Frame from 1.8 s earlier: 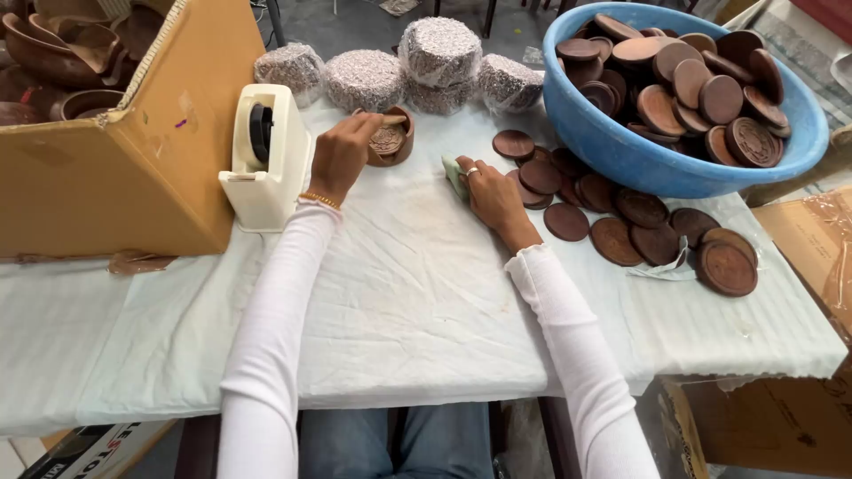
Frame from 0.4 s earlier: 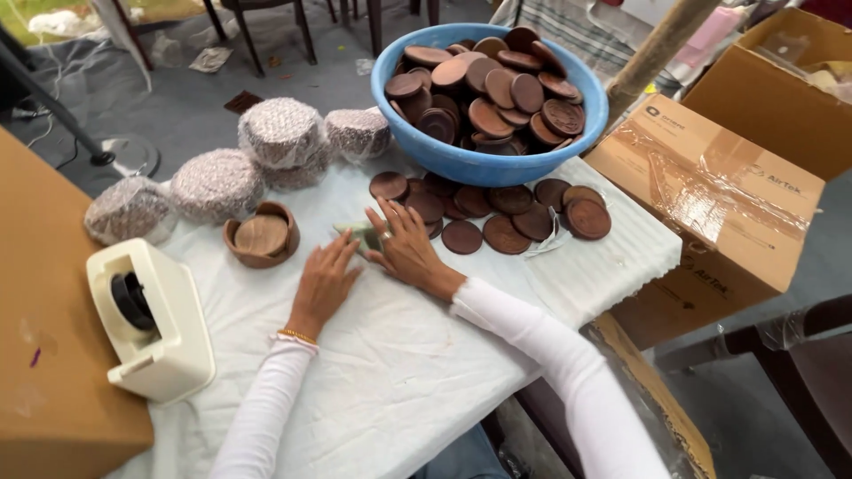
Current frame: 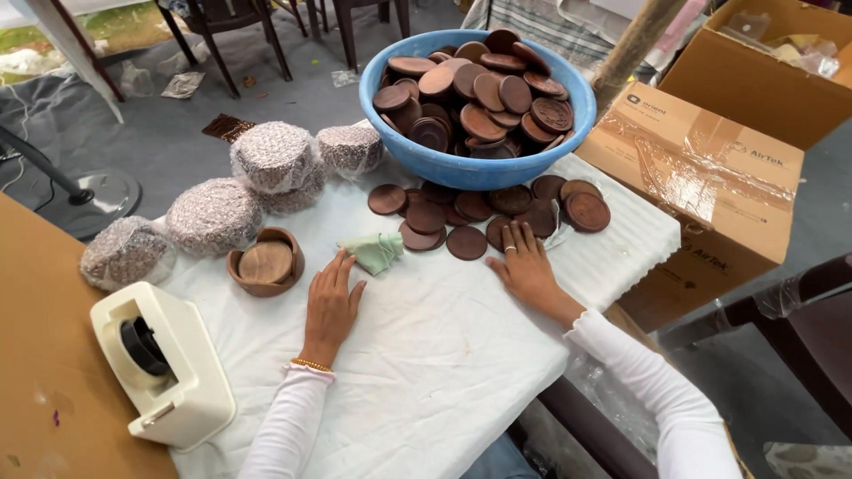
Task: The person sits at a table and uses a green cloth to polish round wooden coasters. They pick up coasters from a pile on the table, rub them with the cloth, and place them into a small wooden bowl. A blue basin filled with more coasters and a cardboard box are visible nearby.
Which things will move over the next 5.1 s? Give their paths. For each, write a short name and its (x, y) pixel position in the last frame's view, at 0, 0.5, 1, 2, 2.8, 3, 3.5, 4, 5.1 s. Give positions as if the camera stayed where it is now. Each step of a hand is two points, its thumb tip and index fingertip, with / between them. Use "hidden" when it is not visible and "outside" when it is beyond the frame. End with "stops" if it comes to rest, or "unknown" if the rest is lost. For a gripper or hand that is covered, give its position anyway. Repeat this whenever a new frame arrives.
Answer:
green cloth: (374, 250) (374, 250) (374, 250) (374, 250) (360, 222) (380, 179) (364, 202) (346, 274) (327, 297)
dark brown wooden coaster: (502, 234) (511, 253) (498, 269) (470, 306) (402, 281) (398, 273) (348, 237) (345, 247) (329, 257)
dark brown wooden coaster: (537, 220) (523, 239) (479, 259) (370, 241) stops
left hand: (363, 282)/(351, 258) (381, 284)/(368, 257) (382, 285)/(368, 256) (392, 289)/(367, 251) (402, 314)/(392, 275) (401, 305)/(388, 272) (331, 256)/(324, 250) (353, 269)/(334, 241) (349, 271)/(331, 251)
right hand: (491, 259)/(511, 228) (505, 274)/(535, 239) (464, 287)/(491, 248) (436, 374)/(453, 305) (370, 226)/(379, 205) (385, 177)/(399, 172) (366, 195)/(364, 166) (356, 266)/(334, 240) (348, 285)/(321, 266)

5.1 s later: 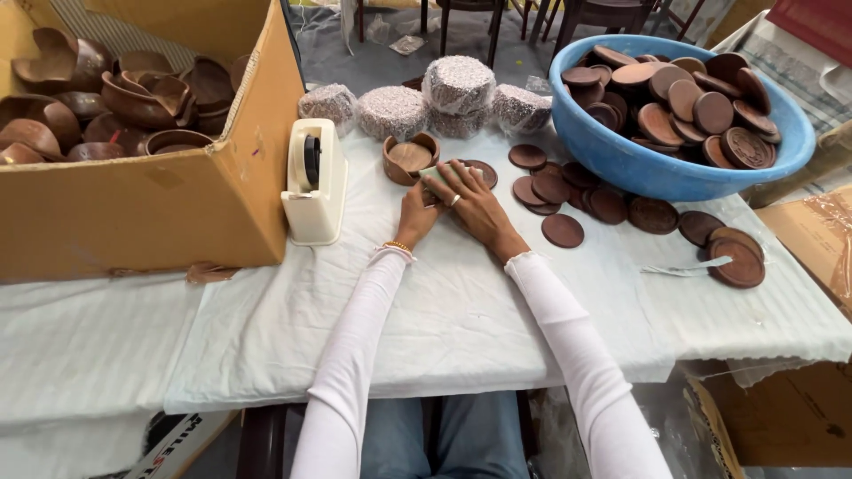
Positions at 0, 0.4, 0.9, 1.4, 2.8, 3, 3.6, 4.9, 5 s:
green cloth: (431, 173) (467, 169) (460, 162) (425, 170) (450, 169) (460, 171) (440, 174) (463, 168) (460, 169)
dark brown wooden coaster: (433, 194) (450, 179) (448, 182) (433, 194) (441, 189) stops
right hand: (443, 203)/(430, 171) (472, 185)/(476, 147) (462, 179)/(456, 143) (436, 200)/(418, 170) (445, 188)/(441, 155) (465, 181)/(470, 151) (460, 186)/(451, 152) (469, 173)/(466, 152) (466, 177)/(466, 154)

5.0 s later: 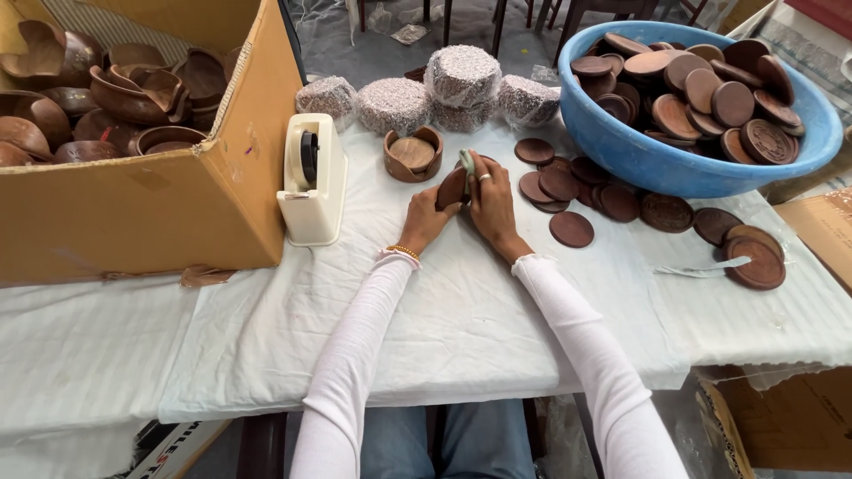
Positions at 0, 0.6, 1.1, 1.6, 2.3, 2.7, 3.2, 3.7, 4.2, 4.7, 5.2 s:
green cloth: (467, 166) (461, 163) (463, 162) (467, 166) (469, 169) (462, 168) (457, 168) (450, 174) (448, 176) (449, 174) (459, 173)
left hand: (461, 206)/(454, 190) (459, 205)/(453, 190) (458, 205)/(454, 185) (461, 204)/(455, 182) (454, 193)/(443, 176) (453, 194)/(444, 177) (453, 194)/(444, 177) (451, 203)/(448, 190) (449, 199)/(443, 187) (447, 199)/(445, 188) (459, 201)/(448, 177)
right hand: (473, 175)/(473, 151) (467, 177)/(464, 146) (468, 180)/(469, 147) (467, 178)/(466, 149) (463, 183)/(475, 147) (456, 187)/(458, 149) (459, 187)/(456, 152) (451, 194)/(444, 161) (447, 198)/(441, 162) (448, 193)/(441, 158) (471, 181)/(465, 157)

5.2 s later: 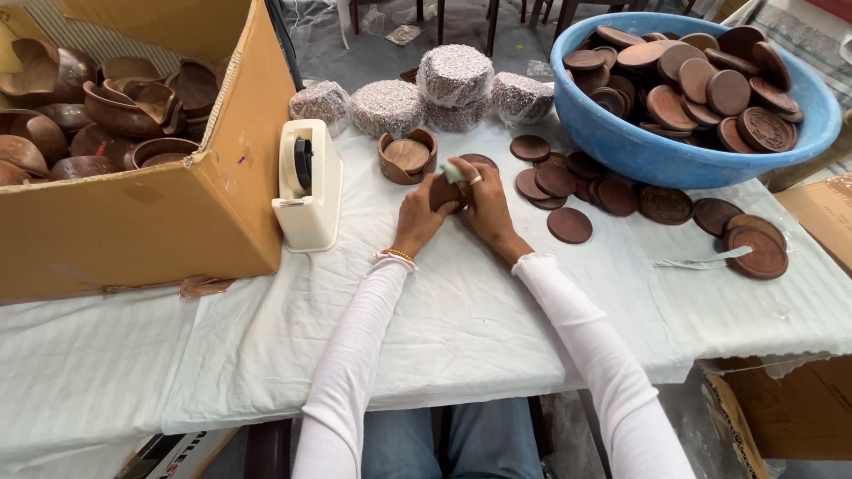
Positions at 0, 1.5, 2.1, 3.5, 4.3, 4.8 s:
right hand: (465, 179)/(458, 155) (440, 192)/(439, 158) (463, 176)/(462, 153) (468, 175)/(470, 149) stops

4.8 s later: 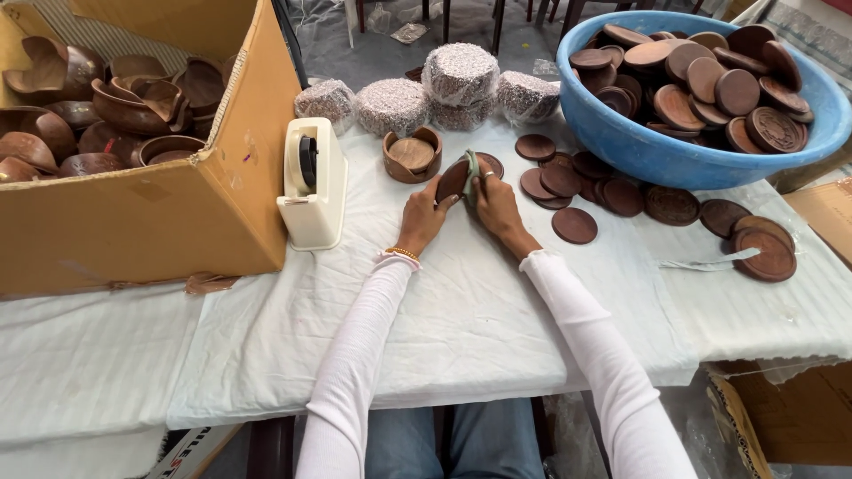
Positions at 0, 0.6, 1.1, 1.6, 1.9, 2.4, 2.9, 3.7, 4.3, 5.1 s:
green cloth: (471, 176) (442, 189) (436, 197) (440, 193) (451, 186) (434, 194) (451, 180) (436, 197) (436, 196) (466, 176)
dark brown wooden coaster: (454, 181) (447, 176) (440, 171) (439, 172) (445, 180) (435, 171) (450, 195) (443, 175) (451, 176) (459, 195)
left hand: (456, 197)/(445, 179) (429, 176)/(445, 180) (418, 173)/(436, 180) (418, 173)/(437, 178) (423, 174)/(439, 184) (414, 174)/(434, 178) (434, 176)/(445, 191) (416, 173)/(441, 180) (453, 214)/(449, 189) (467, 220)/(462, 192)
right hand: (475, 179)/(474, 148) (454, 199)/(437, 176) (442, 208)/(428, 192) (455, 197)/(441, 183) (461, 197)/(443, 185) (448, 210)/(427, 187) (464, 193)/(451, 169) (452, 210)/(432, 185) (446, 211)/(432, 182) (474, 185)/(465, 158)

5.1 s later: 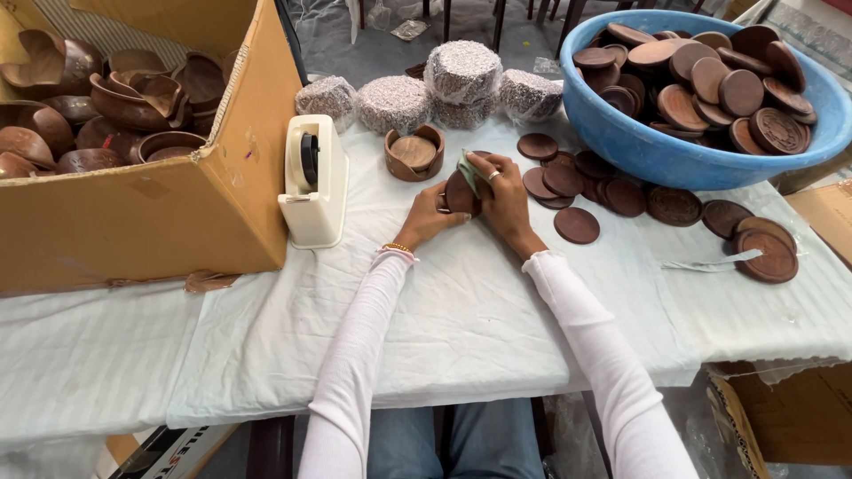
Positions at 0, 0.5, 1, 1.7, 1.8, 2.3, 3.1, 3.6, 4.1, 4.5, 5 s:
green cloth: (469, 173) (463, 175) (460, 177) (460, 175) (465, 171) (448, 184) (476, 166) (493, 164) (478, 169) stops
dark brown wooden coaster: (461, 193) (459, 192) (458, 194) (448, 185) (453, 188) (444, 174) (442, 177) (449, 175) (442, 177) (444, 182) (453, 185)
left hand: (468, 218)/(463, 189) (466, 217)/(460, 187) (465, 218)/(459, 189) (428, 171)/(443, 180) (432, 174)/(443, 189) (421, 168)/(438, 173) (416, 170)/(430, 170) (428, 169)/(438, 164) (421, 172)/(435, 174) (423, 178)/(434, 186) (432, 177)/(445, 180)
right hand: (477, 182)/(467, 155) (473, 186)/(458, 161) (470, 186)/(455, 164) (464, 184)/(455, 164) (473, 180)/(464, 156) (460, 197)/(440, 179) (482, 171)/(488, 143) (502, 173)/(499, 150) (484, 180)/(485, 154) (483, 186)/(486, 158) (487, 188)/(486, 160)

